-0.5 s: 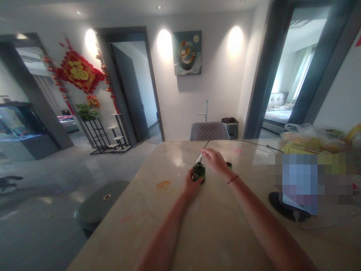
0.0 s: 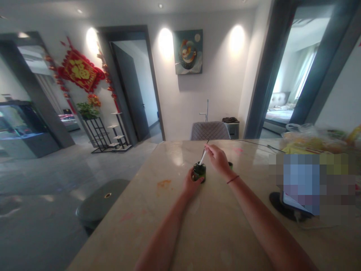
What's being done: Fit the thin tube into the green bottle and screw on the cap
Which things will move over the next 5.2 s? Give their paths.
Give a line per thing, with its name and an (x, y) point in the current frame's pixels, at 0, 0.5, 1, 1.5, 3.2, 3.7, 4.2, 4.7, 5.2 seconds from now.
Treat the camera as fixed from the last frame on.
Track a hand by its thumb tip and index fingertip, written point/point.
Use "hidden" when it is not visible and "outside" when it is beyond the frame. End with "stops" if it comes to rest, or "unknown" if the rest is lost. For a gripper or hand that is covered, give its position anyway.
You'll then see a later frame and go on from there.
dark green glass bottle: (200, 173) (197, 173) (200, 172) (199, 172) hidden (204, 162) stops
thin black reed stick: (206, 145) (203, 150) (205, 149) (200, 150) hidden (200, 144) stops
left hand: (203, 178)/(197, 167) (203, 178)/(197, 167) (203, 178)/(197, 167) (200, 180)/(198, 167) (193, 181)/(197, 174) (195, 179)/(197, 174) (196, 180)/(196, 165) (199, 175)/(200, 181) (200, 176)/(201, 185)
right hand: (207, 149)/(202, 145) (198, 162)/(193, 159) (204, 156)/(202, 155) (199, 175)/(199, 164) unknown

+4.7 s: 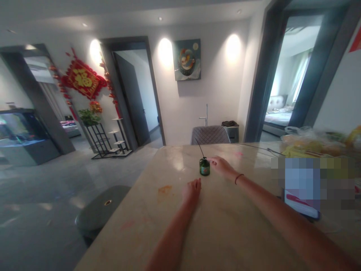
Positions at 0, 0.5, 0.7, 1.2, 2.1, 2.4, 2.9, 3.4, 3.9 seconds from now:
thin black reed stick: (201, 149) (200, 150) (200, 151) (199, 150) (200, 148) (199, 148) (202, 147) (199, 149) (210, 140)
right hand: (212, 164)/(207, 161) (205, 158)/(204, 161) (204, 160)/(203, 160) (202, 162)/(203, 162) (204, 156)/(202, 157) (204, 157)/(202, 157) (204, 158)/(203, 154) (204, 158)/(202, 155) (207, 149)/(206, 149)

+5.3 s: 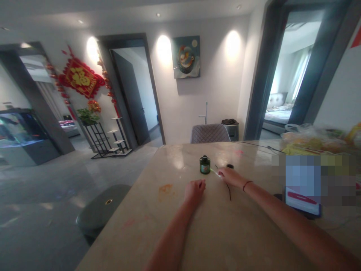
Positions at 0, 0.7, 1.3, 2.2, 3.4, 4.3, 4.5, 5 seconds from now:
dark green glass bottle: (205, 166) (205, 166) (205, 166) (205, 179) (209, 170) (209, 170) (209, 170) (208, 174)
bright green cap: (230, 167) (228, 167) (205, 152) (206, 167) (210, 158) (209, 158) (209, 158) (209, 162)
thin black reed stick: (226, 183) (229, 188) (229, 188) (229, 188) (229, 188) (231, 186) stops
left hand: (204, 180)/(205, 190) (204, 180)/(205, 190) (204, 181)/(204, 190) (211, 189)/(204, 178) (203, 180)/(202, 182) (200, 176)/(203, 182) (199, 182)/(196, 175) (205, 184)/(197, 172)
right hand: (223, 177)/(220, 177) (227, 169)/(227, 165) (202, 154)/(204, 150) (212, 171)/(209, 163) (206, 166)/(211, 161) (221, 172)/(228, 179) (214, 162)/(216, 156) (205, 165)/(208, 159)

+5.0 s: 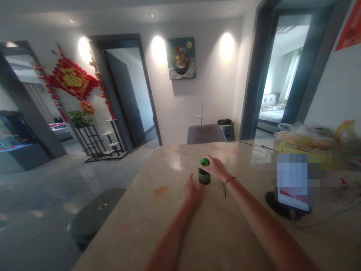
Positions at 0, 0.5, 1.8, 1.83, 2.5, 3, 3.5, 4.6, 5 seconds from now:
dark green glass bottle: (204, 175) (201, 178) (199, 180) (199, 180) (198, 180) (199, 180) (199, 181) stops
bright green cap: (205, 163) (203, 168) (202, 171) (202, 171) (202, 171) (203, 170) (207, 171) (210, 169) (212, 171)
left hand: (201, 185)/(193, 174) (210, 185)/(198, 172) (207, 183)/(197, 175) (207, 183)/(197, 175) (207, 183)/(197, 175) (207, 184)/(198, 175) (209, 184)/(199, 176) stops
right hand: (200, 166)/(203, 160) (197, 172)/(204, 169) (202, 174)/(198, 162) (202, 174)/(198, 162) (202, 172)/(200, 165) (201, 171)/(199, 163) (203, 173)/(202, 170) (205, 170)/(205, 161) (206, 171)/(204, 158)

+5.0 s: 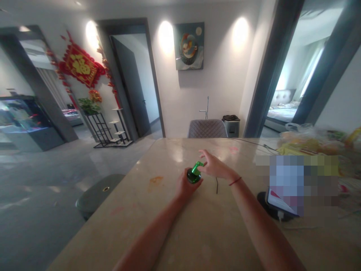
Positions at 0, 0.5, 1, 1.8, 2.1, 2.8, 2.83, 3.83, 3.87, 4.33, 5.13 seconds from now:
bright green cap: (197, 167) (202, 162) (222, 170) (223, 174) stops
thin black reed stick: (217, 184) (217, 184) (217, 184) (216, 183) (216, 176) (207, 153) (208, 151) (198, 152) stops
short white tube: hidden (210, 169) (210, 169) (210, 169) (210, 169) (210, 169) (210, 169) (210, 166) (210, 166) (210, 165) (205, 152)
right hand: (198, 166)/(198, 153) (204, 160)/(204, 154) (228, 170)/(225, 168) (216, 172)/(212, 171) (219, 174)/(214, 172) (210, 154)/(208, 150) (211, 153)/(209, 150) (198, 162)/(202, 170) (198, 163)/(202, 170) (211, 170)/(209, 170) (210, 147)/(209, 140)

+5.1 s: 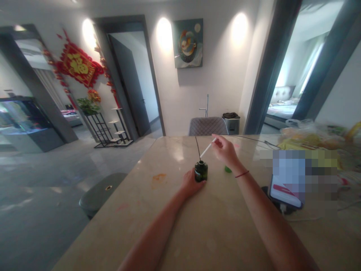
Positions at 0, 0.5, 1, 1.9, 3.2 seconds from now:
short white tube: (208, 148) (202, 157) hidden hidden hidden
right hand: (212, 143)/(211, 137) (203, 155)/(200, 153) (202, 161)/(199, 156) (228, 168)/(225, 166) (202, 175)/(199, 164)

